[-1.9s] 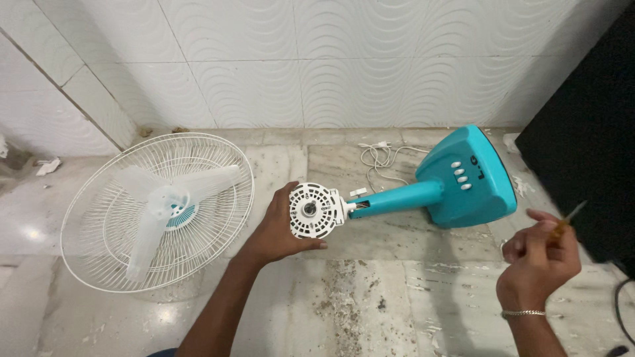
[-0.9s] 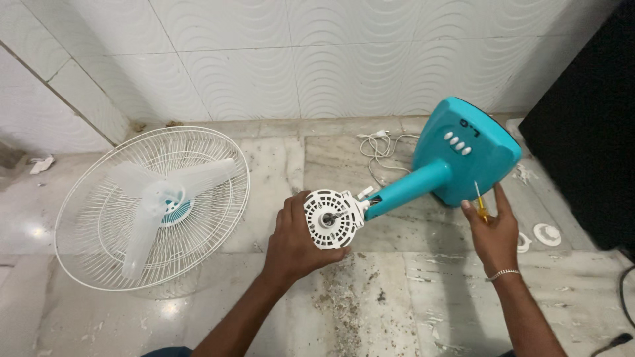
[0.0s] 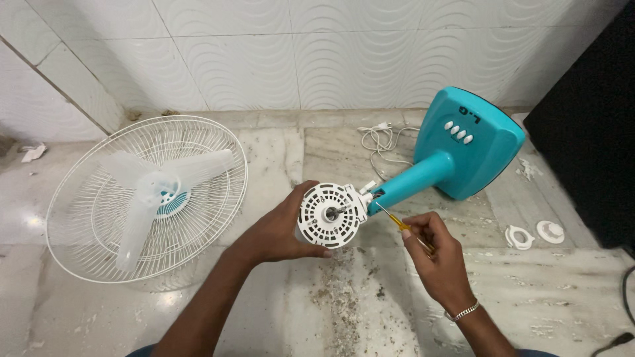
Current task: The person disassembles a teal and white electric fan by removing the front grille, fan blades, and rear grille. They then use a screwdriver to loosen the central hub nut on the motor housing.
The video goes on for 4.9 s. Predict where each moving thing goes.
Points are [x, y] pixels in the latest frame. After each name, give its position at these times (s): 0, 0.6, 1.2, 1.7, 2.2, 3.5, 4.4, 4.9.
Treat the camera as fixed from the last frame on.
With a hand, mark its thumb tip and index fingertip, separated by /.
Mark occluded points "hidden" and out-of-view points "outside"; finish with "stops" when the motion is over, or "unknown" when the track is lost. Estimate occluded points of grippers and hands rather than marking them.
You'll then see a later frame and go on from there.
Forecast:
yellow-handled screwdriver: [401, 225] [398, 208] [403, 220] [401, 222] [394, 219] [389, 225] [388, 215] [386, 215]
left hand: [333, 260]/[322, 184] [334, 255]/[327, 182] [330, 248]/[319, 178] [334, 249]/[312, 173] stops
right hand: [404, 233]/[405, 225] [396, 214]/[399, 199] [408, 230]/[408, 215] [400, 225]/[401, 216] [397, 222]/[400, 212] [388, 229]/[394, 220] [392, 220]/[398, 208] [391, 220]/[398, 208]

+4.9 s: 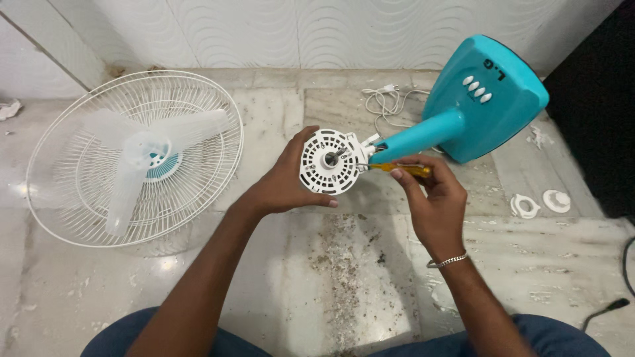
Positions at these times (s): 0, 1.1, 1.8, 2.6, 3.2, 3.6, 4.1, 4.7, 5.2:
yellow-handled screwdriver: [392, 168] [390, 163] [375, 162] [369, 153] [362, 155] [393, 145] [377, 153] [374, 155] [371, 156]
right hand: [398, 173]/[405, 160] [396, 171]/[401, 156] [379, 167]/[384, 152] [373, 157]/[379, 143] [384, 159]/[371, 149] [405, 151]/[406, 141] [385, 152]/[394, 144] [379, 159]/[387, 146] [376, 160]/[384, 144]

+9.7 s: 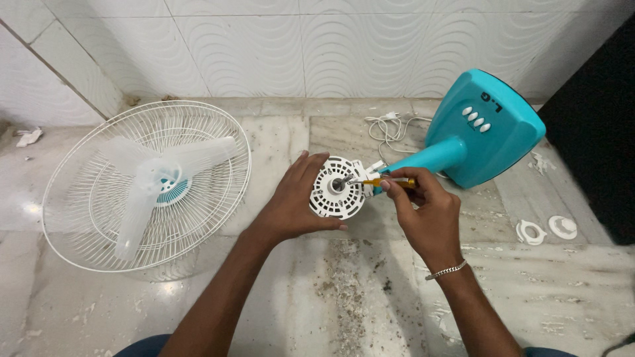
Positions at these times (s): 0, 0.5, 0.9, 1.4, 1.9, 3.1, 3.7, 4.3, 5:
right hand: [387, 182]/[392, 174] [380, 183]/[389, 174] [381, 186]/[384, 179] [398, 182]/[402, 170] [383, 186]/[390, 177] [391, 189]/[381, 178] [386, 184]/[394, 173] [386, 194]/[377, 180] [381, 185]/[388, 175]

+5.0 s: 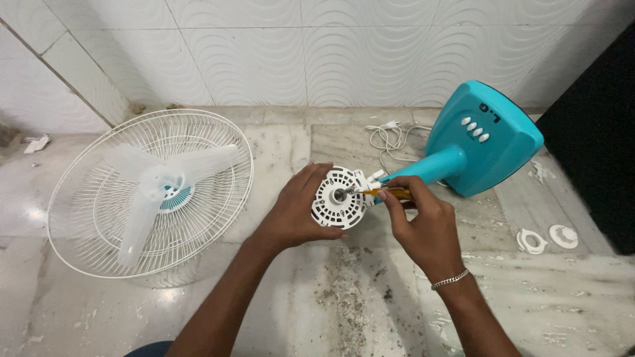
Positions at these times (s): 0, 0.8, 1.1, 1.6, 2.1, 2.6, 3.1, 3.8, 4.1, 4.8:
yellow-handled screwdriver: [376, 192] [369, 195] [386, 188] [379, 190] [374, 192] [374, 191] [378, 192] [375, 193] [374, 192] [388, 185]
right hand: [384, 193]/[390, 183] [388, 204]/[379, 194] [391, 193]/[398, 180] [384, 195]/[391, 184] [376, 198]/[383, 186] [384, 200]/[383, 186] [382, 194]/[391, 183] [376, 197]/[385, 184] [375, 198]/[386, 184] [395, 188]/[404, 176]

